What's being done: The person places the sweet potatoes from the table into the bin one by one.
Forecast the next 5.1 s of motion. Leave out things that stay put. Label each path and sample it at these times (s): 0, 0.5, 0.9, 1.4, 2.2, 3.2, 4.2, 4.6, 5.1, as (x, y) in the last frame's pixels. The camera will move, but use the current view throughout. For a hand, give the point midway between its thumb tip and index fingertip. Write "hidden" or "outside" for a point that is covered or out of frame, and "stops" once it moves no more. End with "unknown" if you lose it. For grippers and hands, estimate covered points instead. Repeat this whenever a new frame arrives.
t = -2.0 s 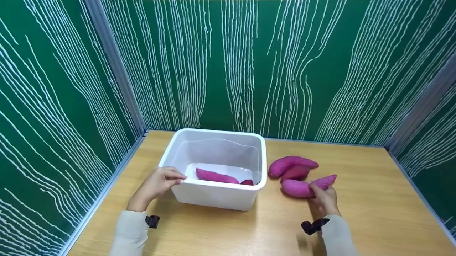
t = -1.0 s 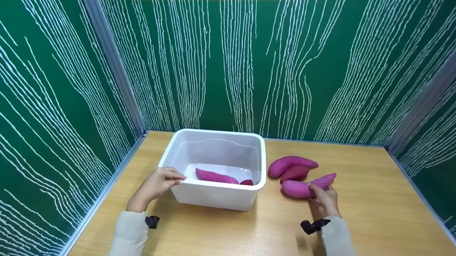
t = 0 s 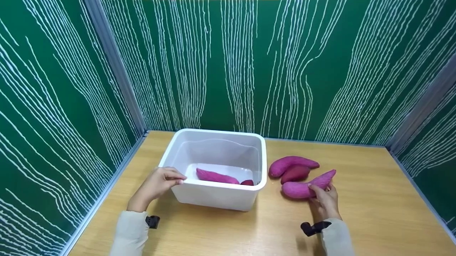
long bent purple sweet potato: (309, 188) (307, 189) (307, 189) (308, 188) (309, 181) (308, 168) (303, 154) (301, 148) (296, 142)
right hand: (327, 182) (328, 183) (325, 182) (326, 181) (328, 174) (325, 161) (318, 146) (317, 139) (312, 132)

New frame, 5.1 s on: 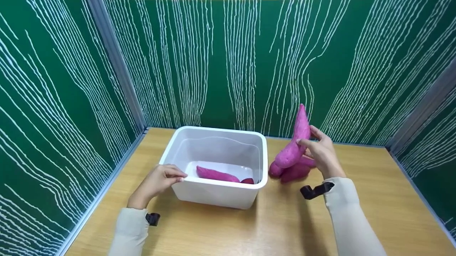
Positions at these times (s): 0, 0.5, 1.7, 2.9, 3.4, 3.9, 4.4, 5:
long bent purple sweet potato: (297, 141) (287, 135) (265, 133) (242, 138) (236, 143) (233, 146) (232, 149) (216, 168)
right hand: (313, 131) (302, 126) (277, 124) (251, 128) (243, 134) (240, 138) (238, 140) (239, 143)

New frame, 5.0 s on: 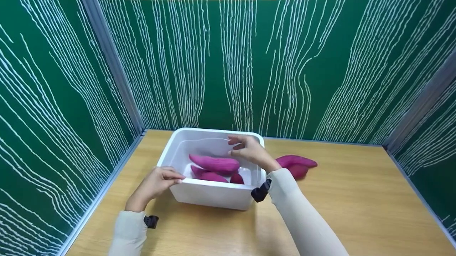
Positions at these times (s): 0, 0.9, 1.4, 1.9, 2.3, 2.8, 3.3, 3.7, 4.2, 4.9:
right hand: (237, 144) (239, 145) (246, 142) (260, 140) (273, 140) (289, 146) (299, 154) (302, 161) (304, 166) (305, 171)

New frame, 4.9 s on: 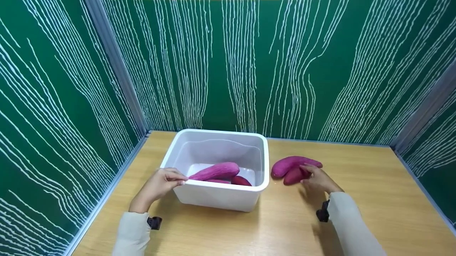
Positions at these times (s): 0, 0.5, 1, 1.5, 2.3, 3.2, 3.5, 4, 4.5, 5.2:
short dark red sweet potato: (297, 175) (296, 175) (296, 177) (295, 179) (294, 181) (293, 179) (292, 176) (290, 170) (288, 163) (286, 156)
right hand: (309, 172) (311, 173) (309, 176) (308, 179) (308, 180) (305, 178) (305, 174) (305, 168) (303, 161) (303, 154)

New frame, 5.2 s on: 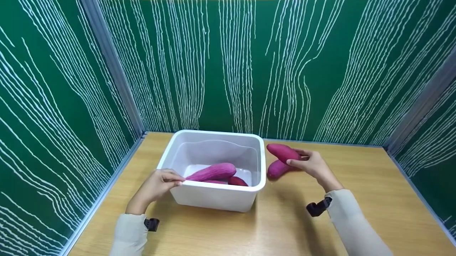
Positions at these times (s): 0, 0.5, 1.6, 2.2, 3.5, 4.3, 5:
short dark red sweet potato: (284, 154) (278, 150) (262, 145) (251, 144) (238, 144) (233, 146) (233, 146)
right hand: (299, 154) (293, 149) (278, 143) (267, 143) (254, 142) (248, 144) (248, 145)

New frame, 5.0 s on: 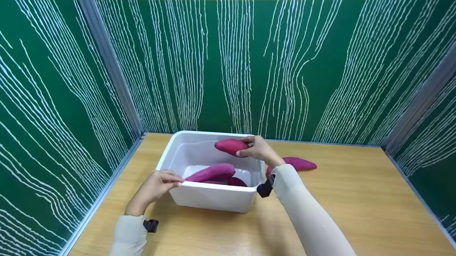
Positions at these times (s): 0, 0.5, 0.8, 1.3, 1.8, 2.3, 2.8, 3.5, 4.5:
short dark red sweet potato: (232, 147) (233, 148) (234, 148) (233, 152) (230, 175) stops
right hand: (247, 146) (247, 147) (248, 147) (250, 146) (250, 147) (251, 147) (256, 144) (273, 144) (293, 156)

